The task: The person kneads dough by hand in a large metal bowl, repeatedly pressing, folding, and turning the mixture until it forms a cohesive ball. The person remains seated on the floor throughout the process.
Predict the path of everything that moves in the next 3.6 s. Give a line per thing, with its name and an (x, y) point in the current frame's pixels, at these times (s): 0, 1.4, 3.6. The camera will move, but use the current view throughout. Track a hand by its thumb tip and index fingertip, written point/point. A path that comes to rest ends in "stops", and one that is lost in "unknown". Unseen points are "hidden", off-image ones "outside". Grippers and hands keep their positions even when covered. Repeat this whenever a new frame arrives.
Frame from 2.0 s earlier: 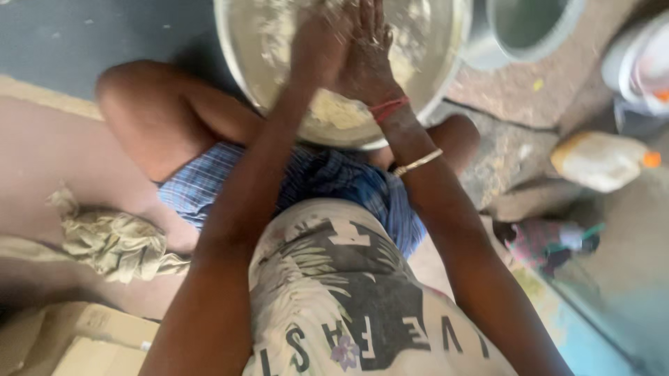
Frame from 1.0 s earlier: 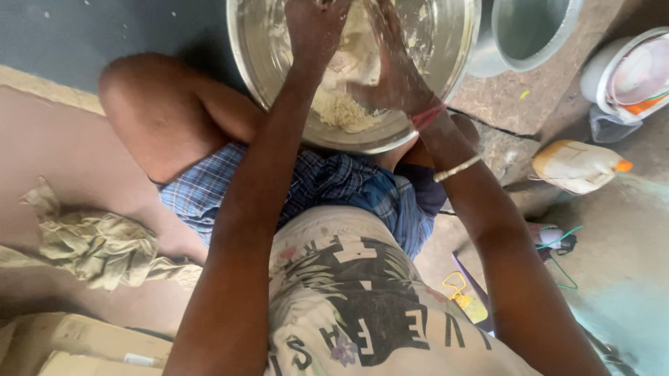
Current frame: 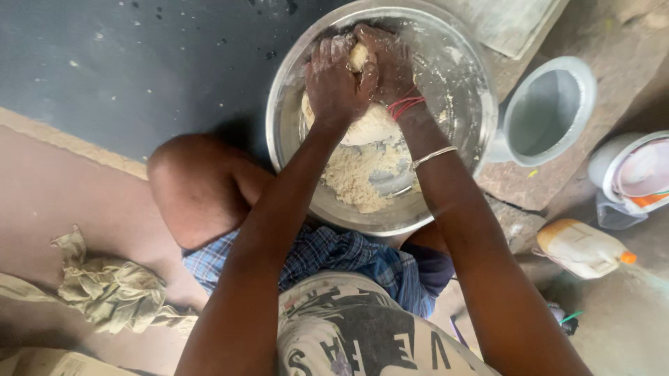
pale dough lump: (353, 102) (375, 105) (369, 129)
left hand: (373, 58)/(351, 33) (383, 101)/(370, 74) (384, 90)/(373, 84)
right hand: (356, 57)/(355, 22) (347, 144)/(374, 75) (358, 126)/(391, 91)

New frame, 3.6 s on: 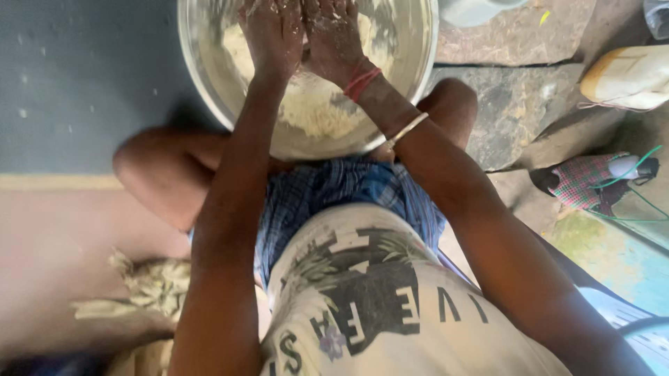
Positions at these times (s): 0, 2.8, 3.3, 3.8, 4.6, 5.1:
pale dough lump: (298, 47) hidden hidden (296, 19) (333, 46) (325, 30)
right hand: (283, 48)/outside (267, 90)/(255, 75) (305, 90)/(305, 93) (342, 77)/(372, 32) (299, 42)/outside unknown

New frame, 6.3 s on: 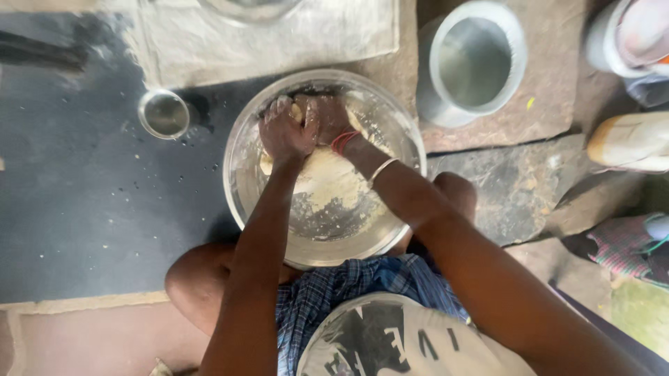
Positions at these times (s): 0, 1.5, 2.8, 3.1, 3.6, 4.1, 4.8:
pale dough lump: (311, 151) (327, 167) (321, 164) (329, 165) (322, 186) (337, 196) (334, 182)
left hand: (314, 110)/(288, 106) (329, 101)/(306, 92) unknown
right hand: (290, 115)/(291, 97) (338, 220)/(360, 186) (341, 220)/(356, 182) (361, 212)/(359, 180) (338, 222)/(328, 193) (317, 184)/(314, 158) (333, 227)/(326, 183)

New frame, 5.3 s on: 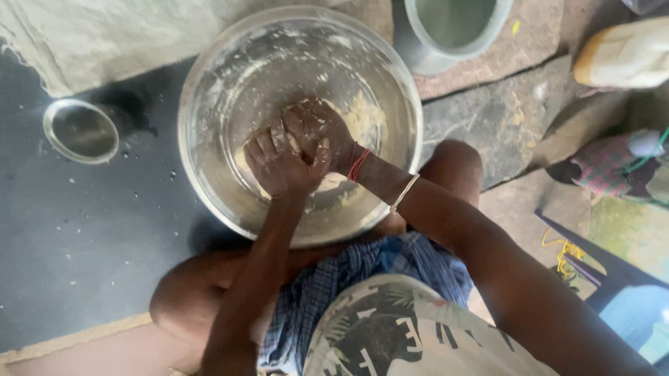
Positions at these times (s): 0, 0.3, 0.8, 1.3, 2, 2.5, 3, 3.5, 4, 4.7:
pale dough lump: (303, 146) (289, 123) (308, 168) (320, 161) (310, 153) (311, 155) (292, 135) (301, 139) (295, 140) (298, 133)
left hand: (320, 141)/(275, 117) (277, 71)/(256, 73) (287, 147)/(249, 132) (324, 126)/(291, 115) (282, 83)/(277, 92) (318, 143)/(272, 130) (252, 85)/(255, 81) (284, 106)/(274, 88) (290, 110)/(256, 98) (295, 118)/(273, 108)
right hand: (291, 140)/(283, 111) (264, 102)/(258, 71) (327, 194)/(317, 142) (308, 192)/(319, 136) (307, 196)/(330, 133) (289, 146)/(280, 117) (257, 100)/(249, 68) (283, 167)/(284, 103) (260, 120)/(259, 81) (281, 139)/(283, 117)

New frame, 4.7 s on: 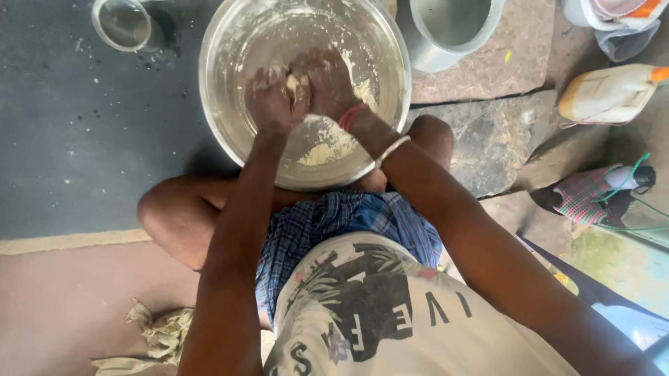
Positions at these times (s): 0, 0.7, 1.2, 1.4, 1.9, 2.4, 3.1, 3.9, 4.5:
pale dough lump: (303, 92) (317, 122) (317, 91) (313, 94) (312, 76) (319, 113) (323, 95) (316, 117) (320, 117)
left hand: (303, 79)/(286, 71) (295, 85)/(295, 111) (285, 89)/(272, 76) (311, 114)/(294, 89) (285, 37)/(275, 47) (297, 111)/(290, 113) (291, 66)/(282, 42) (294, 99)/(285, 95) (294, 89)/(287, 88)
right hand: (287, 87)/(293, 68) (286, 115)/(302, 113) (305, 149)/(310, 113) (297, 131)/(305, 91) (274, 70)/(281, 33) (297, 141)/(304, 120) (289, 134)/(298, 81) (296, 110)/(302, 84) (302, 166)/(310, 121)

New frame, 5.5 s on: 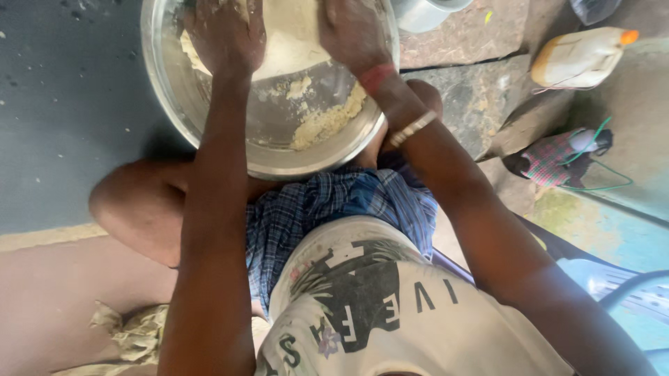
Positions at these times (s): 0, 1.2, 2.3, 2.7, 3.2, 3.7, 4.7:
pale dough lump: (278, 40) (270, 24) (275, 56) (257, 74) (258, 74) (263, 77) (269, 62)
left hand: outside (310, 130)/(300, 122) (264, 12)/outside (277, 48)/(222, 23) outside (306, 54)/(283, 67) outside

